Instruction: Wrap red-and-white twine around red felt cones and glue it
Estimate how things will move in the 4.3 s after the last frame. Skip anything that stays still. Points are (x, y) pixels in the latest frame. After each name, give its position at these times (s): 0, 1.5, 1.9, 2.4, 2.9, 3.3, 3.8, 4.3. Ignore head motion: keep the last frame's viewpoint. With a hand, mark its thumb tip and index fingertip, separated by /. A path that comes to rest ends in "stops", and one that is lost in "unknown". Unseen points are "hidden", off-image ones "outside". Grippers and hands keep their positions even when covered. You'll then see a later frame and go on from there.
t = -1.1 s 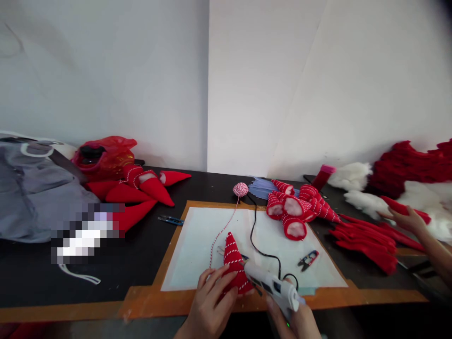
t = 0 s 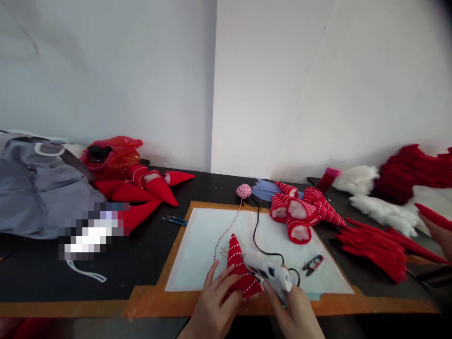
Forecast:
white hot glue gun: (268, 272) (272, 258) (270, 263) (264, 260) (265, 259) (270, 257) (269, 255) (263, 254)
right hand: (265, 283)/(260, 276) (268, 267)/(266, 279) (268, 270)/(270, 289) (261, 268)/(259, 270) (264, 265)/(267, 280) (267, 265)/(271, 282) (267, 263)/(270, 280) (259, 261)/(259, 264)

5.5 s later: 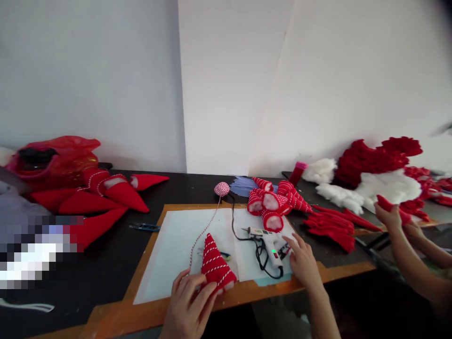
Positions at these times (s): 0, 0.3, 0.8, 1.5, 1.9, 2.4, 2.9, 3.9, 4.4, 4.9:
red felt cone wrapped in twine: (215, 266) (215, 268) (214, 269) (214, 268) (211, 267) (209, 268) (208, 270) (205, 271) stops
red and black thread snips: (285, 250) (295, 248) (299, 255) (305, 251) stops
green and blue thread snips: (226, 255) (226, 255) (226, 255) (225, 257) (239, 245) (223, 311) (219, 317) (213, 313) (215, 320) (213, 321)
left hand: (208, 288)/(216, 286) (204, 294)/(210, 282) (199, 295)/(209, 288) (199, 296)/(210, 290) (203, 294)/(211, 285) (196, 298)/(207, 291) (193, 302)/(199, 298) (198, 315)/(202, 312) (191, 309)/(188, 309) (189, 305)/(181, 304)
right hand: (292, 251)/(284, 241) (304, 258)/(300, 259) (301, 265)/(297, 248) (238, 260)/(227, 254) (245, 251)/(235, 242) (231, 305)/(221, 320) (224, 300)/(211, 324) (217, 297)/(208, 320) (215, 297)/(205, 327) (213, 297)/(208, 321)

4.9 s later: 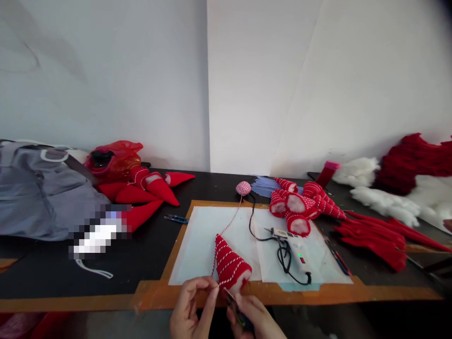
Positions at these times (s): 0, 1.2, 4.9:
green and blue thread snips: (239, 313) (231, 304) hidden
left hand: (216, 292)/(209, 290) (213, 294)/(206, 290) (208, 303)/(215, 308)

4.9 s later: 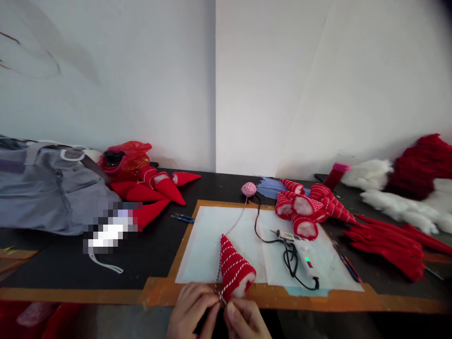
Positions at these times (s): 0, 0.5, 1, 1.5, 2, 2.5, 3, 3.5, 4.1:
red felt cone wrapped in twine: (235, 269) (236, 269) (237, 269) (237, 265) (237, 265) (235, 260) (234, 258) (234, 257) (238, 259)
green and blue thread snips: hidden (227, 303) (247, 300) (264, 268) (265, 265) (260, 252) (244, 287) (240, 284) (247, 294)
left hand: (214, 302)/(221, 308) (215, 301)/(222, 309) (191, 272)/(192, 258) (229, 292)/(237, 282) (226, 290)/(239, 282) (222, 280)/(231, 276) (224, 279)/(231, 275) (222, 279)/(230, 277) (224, 282)/(231, 282)

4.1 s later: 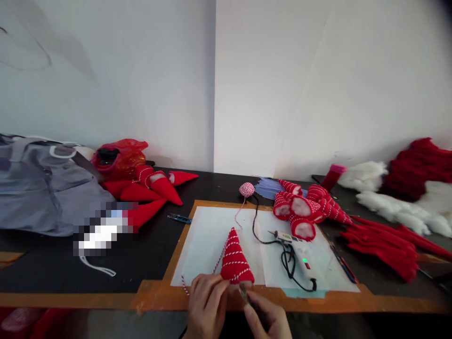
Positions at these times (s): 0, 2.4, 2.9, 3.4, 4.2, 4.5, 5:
red felt cone wrapped in twine: (236, 261) (244, 254) (244, 253) (244, 255) (243, 256) stops
white hot glue gun: (301, 252) hidden hidden (330, 303) (329, 282) stops
green and blue thread snips: (245, 297) (273, 276) stops
left hand: (221, 284)/(229, 284) (250, 267)/(255, 270) (250, 266)/(255, 269) (247, 266)/(253, 269) (245, 275)/(256, 274) (257, 284)/(266, 282) (245, 278)/(249, 277)

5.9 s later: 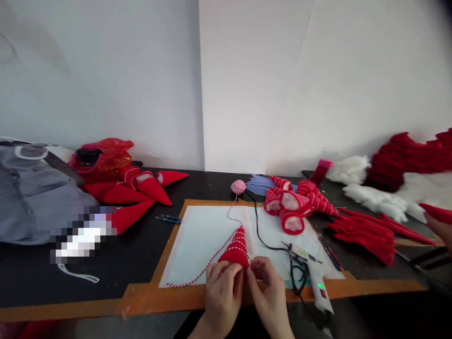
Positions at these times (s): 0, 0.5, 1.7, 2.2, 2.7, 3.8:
red felt cone wrapped in twine: (237, 251) (238, 248) (242, 251) (243, 253) (244, 254) (247, 258)
right hand: (249, 268)/(249, 267) (252, 265)/(252, 265) (255, 265)/(254, 265) (258, 267)/(256, 266) (275, 274)/(266, 261) (264, 279)/(265, 256)

